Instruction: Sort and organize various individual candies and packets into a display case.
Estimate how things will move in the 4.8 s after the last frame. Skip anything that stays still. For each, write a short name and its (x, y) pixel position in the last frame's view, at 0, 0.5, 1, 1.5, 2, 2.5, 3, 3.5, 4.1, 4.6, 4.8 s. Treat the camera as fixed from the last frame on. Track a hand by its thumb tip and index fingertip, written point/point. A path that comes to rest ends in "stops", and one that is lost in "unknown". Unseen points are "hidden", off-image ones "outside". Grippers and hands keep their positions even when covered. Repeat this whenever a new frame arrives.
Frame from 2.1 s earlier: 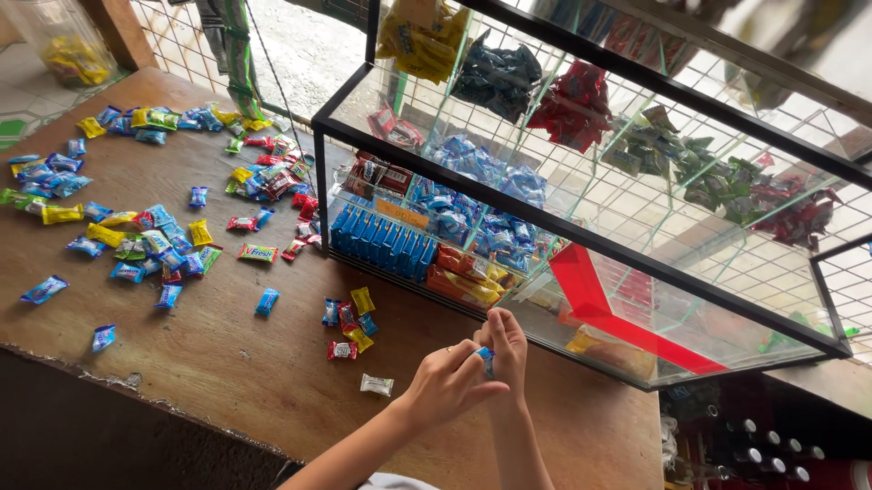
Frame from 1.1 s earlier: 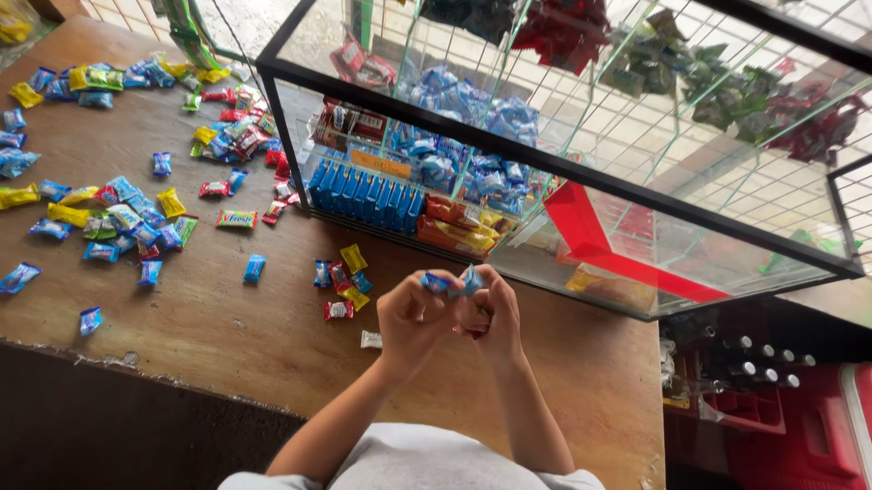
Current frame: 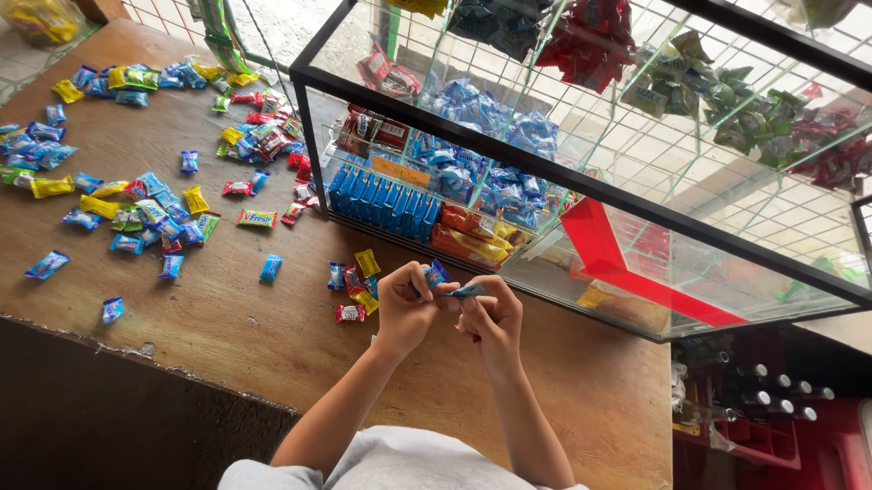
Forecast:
dark blue wrapped candy: (435, 275) (416, 260) (391, 310) hidden hidden hidden hidden hidden hidden hidden hidden
teal wrapped candy: (466, 290) (466, 264) hidden hidden hidden hidden hidden hidden hidden hidden hidden
red and white wrapped candy: hidden hidden hidden hidden hidden (521, 251) (512, 252) (544, 266) outside outside hidden
green wrapped candy: hidden hidden hidden hidden hidden (571, 255) (648, 201) hidden hidden hidden hidden
left hand: (443, 295)/(423, 298) (428, 280)/(416, 290) (412, 304)/(382, 325) (477, 174)/(453, 146) (541, 276)/(522, 240) (512, 261)/(486, 265) (496, 262)/(473, 265) (528, 272)/(504, 272) (545, 227)/(534, 232) (484, 243)/(478, 245) (463, 236)/(457, 242)
right hand: (472, 298)/(469, 291) (483, 270)/(492, 276) outside (678, 165)/(631, 182) (624, 194)/(595, 212) (596, 251)/(587, 235) (651, 206)/(692, 200) outside outside outside outside

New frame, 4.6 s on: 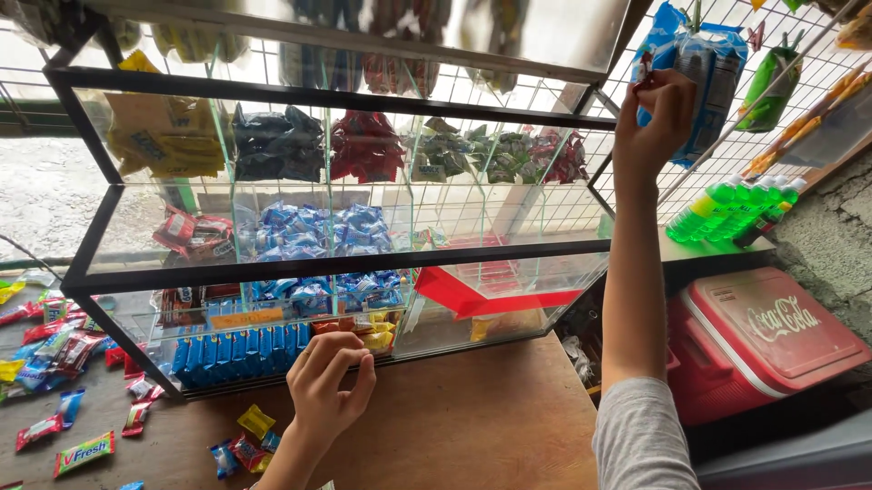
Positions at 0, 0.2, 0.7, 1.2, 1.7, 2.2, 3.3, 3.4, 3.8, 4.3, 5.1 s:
small bunch of mixed candies: (247, 446) (247, 446) (247, 446) (235, 461) (175, 477) outside hidden hidden hidden hidden hidden
left hand: (367, 352)/(363, 358) (345, 356)/(341, 365) outside outside outside outside outside outside outside outside outside
right hand: (631, 83)/(639, 98) (619, 87)/(634, 100) (436, 329)/(436, 304) outside/(238, 458) outside/(150, 444) (4, 462)/(23, 411) outside outside outside (11, 293)/(17, 287) outside

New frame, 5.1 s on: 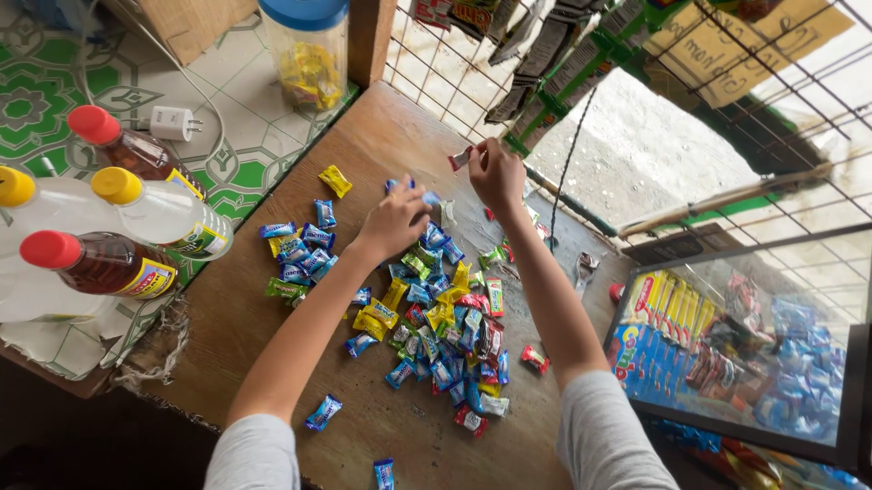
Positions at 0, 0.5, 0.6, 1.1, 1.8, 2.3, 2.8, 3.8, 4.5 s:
pile of assorted candies: (436, 316) (436, 316) (436, 316) (455, 331) (437, 322) (430, 322) (432, 346) (429, 379) (442, 396)
bunch of blue and green candies: (300, 255) (300, 255) (300, 255) (300, 255) (308, 260) (355, 273) hidden hidden hidden
bunch of red and mixed candies: hidden (526, 242) (525, 240) (531, 236) (473, 245) (428, 233) hidden hidden hidden
left hand: (424, 220)/(423, 210) (386, 210)/(367, 175) (388, 216)/(368, 180) (423, 280)/(427, 236) (354, 241)/(350, 202) (382, 261)/(369, 208) (430, 306)/(421, 255) (408, 231)/(409, 216) (454, 378)/(464, 359)
right hand: (478, 153)/(483, 159) (504, 195)/(506, 182) (493, 201)/(495, 183) (478, 241)/(469, 227) (462, 245)/(465, 208) (423, 267)/(421, 212) (426, 302)/(420, 264) (519, 342)/(513, 319) (553, 425)/(544, 392)

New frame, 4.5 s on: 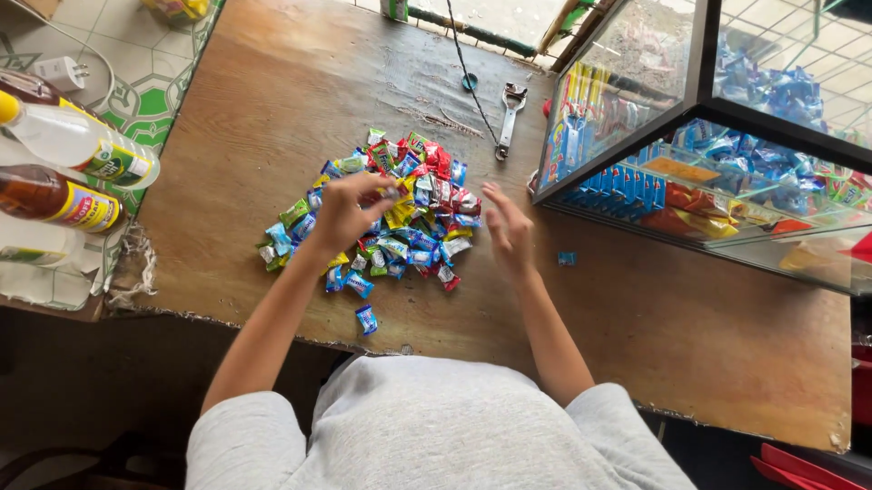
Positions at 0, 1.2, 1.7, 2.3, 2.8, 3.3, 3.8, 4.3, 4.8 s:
pile of assorted candies: (384, 218) (382, 198) (363, 192) stops
handful of mixed candies: hidden (397, 180) (449, 173) (460, 223) (422, 195) (415, 202) (399, 200) (425, 238) (628, 276)
pale green candy packet: hidden hidden hidden hidden (420, 197) (415, 202) (398, 198) (425, 229) (628, 266)
left hand: (391, 200)/(393, 179) (379, 283)/(340, 245) (365, 284)/(352, 264) (438, 216)/(411, 167) (437, 199)/(427, 181) (434, 197)/(420, 198) (415, 195)/(414, 198) (449, 229)/(446, 233) (651, 276)/(649, 279)
right hand: (492, 212)/(484, 192) (388, 224)/(386, 182) (434, 180)/(436, 173) (448, 229)/(445, 219) (431, 142)/(424, 157) (431, 136)/(431, 168) (431, 143)/(424, 160) (481, 180)/(454, 173) (665, 269)/(657, 245)

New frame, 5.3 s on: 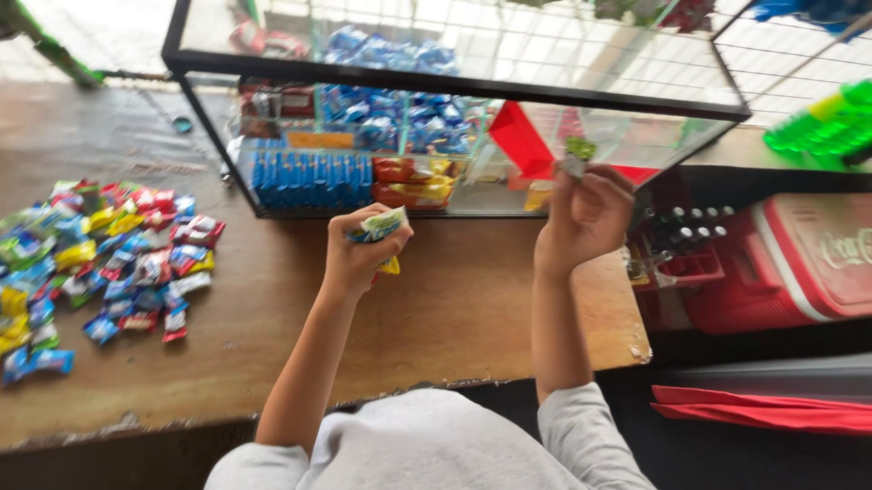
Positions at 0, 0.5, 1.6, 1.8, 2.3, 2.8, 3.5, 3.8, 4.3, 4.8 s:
handful of mixed candies: (379, 234) (397, 215) (404, 209) (405, 204) (420, 174) (354, 209) (380, 209) (385, 210) (371, 229) (341, 232)
green and white wrapped candy: (578, 154) outside hidden hidden hidden hidden hidden hidden hidden hidden
pale green candy packet: (384, 222) (401, 202) hidden hidden (396, 271) (461, 314) hidden hidden hidden hidden
blue wrapped candy: hidden hidden (394, 198) (392, 191) (405, 161) (321, 186) (351, 184) (354, 180) (373, 201) hidden
yellow wrapped candy: hidden hidden hidden hidden hidden hidden hidden hidden (365, 222) (335, 222)
left hand: (409, 234)/(405, 233) (426, 213)/(425, 212) (450, 208)/(435, 218) (447, 198)/(434, 209) (449, 154)/(442, 170) (365, 170)/(360, 194) (392, 169)/(385, 195) (387, 164)/(391, 187) (365, 179)/(382, 195) (327, 183)/(345, 199)
right hand: (563, 173)/(585, 176) outside outside outside (476, 104)/(475, 96) (472, 334)/(452, 299) outside (451, 165)/(446, 151) (382, 210)/(378, 209) (413, 152)/(406, 147)

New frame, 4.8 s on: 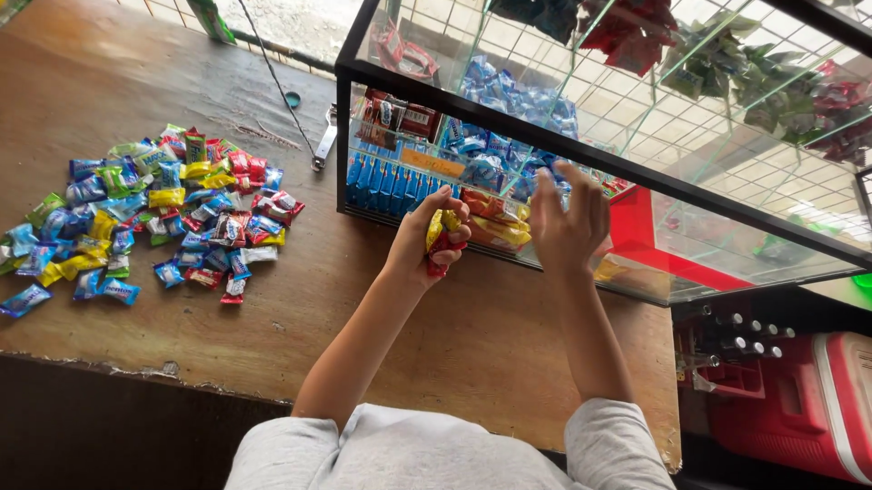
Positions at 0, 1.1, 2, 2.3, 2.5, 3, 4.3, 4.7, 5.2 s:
handful of mixed candies: (440, 241) (457, 254) (403, 225) (401, 221) (411, 222) (411, 234) (493, 251) (500, 256) (471, 254)
yellow wrapped candy: (437, 229) (471, 239) (410, 194) (408, 191) (421, 188) hidden hidden hidden hidden
left hand: (443, 190)/(454, 210) (460, 208)/(467, 229) (379, 177)/(427, 141) (367, 177)/(417, 131) (359, 171)/(411, 125) (352, 171)/(416, 131) (463, 174)/(540, 192) (471, 172)/(542, 178) (439, 184)/(496, 176)
right hand: (536, 184)/(533, 178) outside (476, 104)/(469, 99) outside (432, 219)/(384, 193) outside outside (524, 242)/(520, 236) (516, 222)/(510, 207)

